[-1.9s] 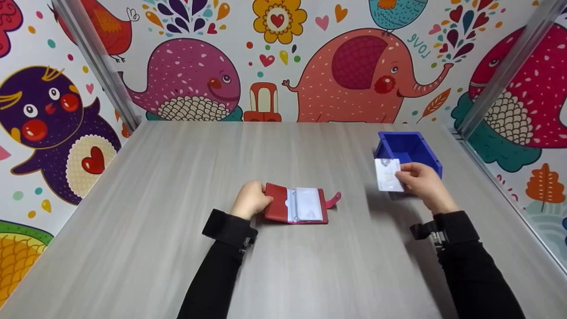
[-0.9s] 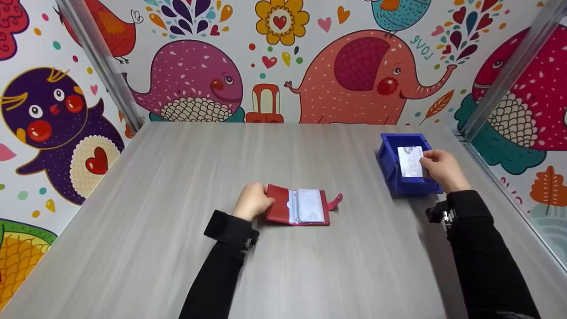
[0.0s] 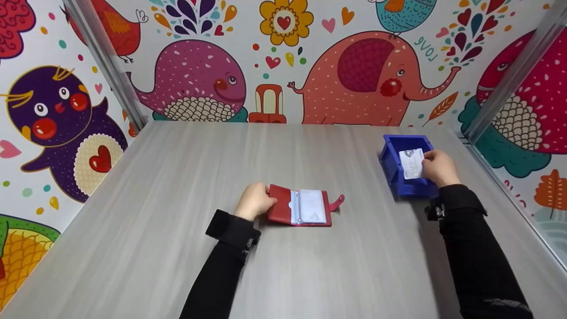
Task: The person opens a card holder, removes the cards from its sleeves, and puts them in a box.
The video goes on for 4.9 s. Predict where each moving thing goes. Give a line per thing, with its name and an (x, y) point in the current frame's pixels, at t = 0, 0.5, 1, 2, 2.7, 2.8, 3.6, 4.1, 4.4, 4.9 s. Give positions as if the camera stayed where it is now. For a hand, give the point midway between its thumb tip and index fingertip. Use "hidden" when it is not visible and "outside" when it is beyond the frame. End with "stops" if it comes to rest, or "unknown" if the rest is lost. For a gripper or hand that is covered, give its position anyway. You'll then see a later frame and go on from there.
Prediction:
white printed card: (412, 164) (408, 177) stops
right hand: (425, 163) (425, 158) (416, 154) (373, 171) (342, 189) (338, 192) (323, 202) (321, 203) stops

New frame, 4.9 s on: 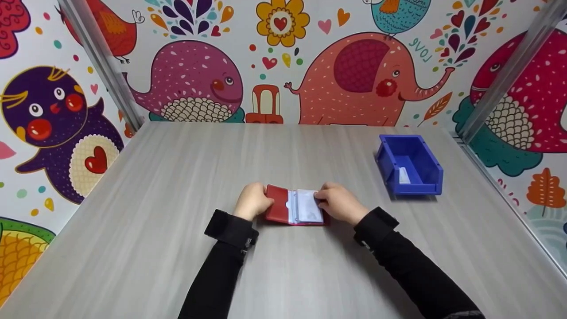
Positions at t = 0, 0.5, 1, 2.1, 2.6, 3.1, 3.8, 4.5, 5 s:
left hand: (268, 205) (268, 206) (268, 206) (275, 195) (287, 207) (296, 216) (300, 217) (296, 216) (293, 211)

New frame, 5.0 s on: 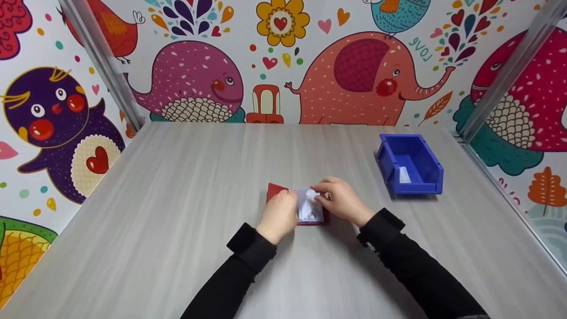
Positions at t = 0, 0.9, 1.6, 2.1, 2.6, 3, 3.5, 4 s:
left hand: (293, 210) (277, 205) (272, 207) (272, 207) (271, 209) (271, 209) (275, 202) (288, 201)
right hand: (313, 197) (318, 203) (318, 208) stops

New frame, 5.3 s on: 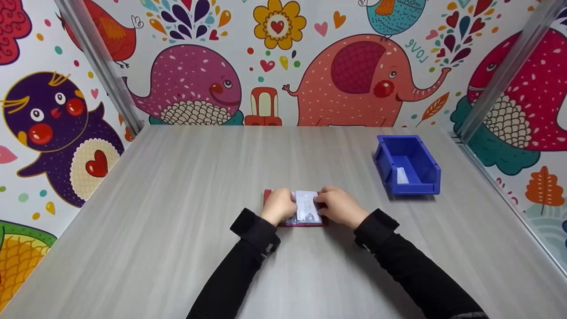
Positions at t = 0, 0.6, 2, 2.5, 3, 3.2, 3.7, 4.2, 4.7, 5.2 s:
white printed card: (307, 206) (306, 206) (306, 205) (305, 204) (300, 205) (298, 205) (295, 204) (291, 204) (288, 203) (287, 198)
left hand: (290, 211) (292, 209) (293, 209) (292, 209) (287, 209) (286, 208) (282, 207) (280, 207) (278, 205) (276, 200)

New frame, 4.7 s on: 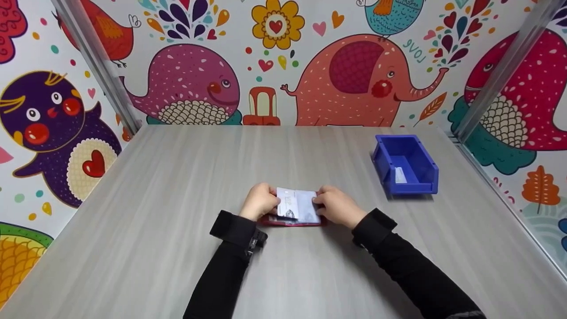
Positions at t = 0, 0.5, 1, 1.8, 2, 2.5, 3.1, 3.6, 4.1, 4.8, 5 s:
white printed card: (287, 203) (286, 198) (287, 194) (288, 191) (290, 190) (297, 191) (301, 192) (302, 192) (303, 192) (313, 188) (318, 188)
left hand: (276, 205) (275, 200) (275, 195) (275, 191) (277, 191) (285, 192) (289, 193) (291, 193) (291, 193) (280, 187) (272, 188)
right hand: (314, 212) (315, 213) (314, 212) (317, 200) (318, 189) (310, 188) (308, 190) (307, 191) (309, 191) (319, 188) (324, 188)

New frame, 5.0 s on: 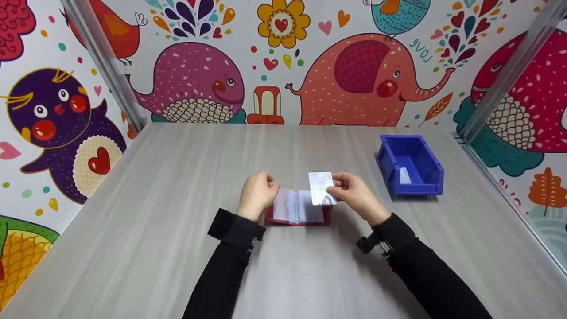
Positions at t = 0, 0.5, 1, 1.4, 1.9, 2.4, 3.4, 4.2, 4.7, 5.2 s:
white printed card: (322, 188) (335, 185) (348, 184) (357, 183) (370, 181) (392, 171) (407, 159) (412, 160) (404, 175) (404, 175)
left hand: (275, 187) (270, 195) (269, 203) stops
right hand: (328, 188) (342, 186) (354, 184) (363, 185) (376, 182) (399, 172) (418, 160) (426, 161) (420, 157) (407, 152)

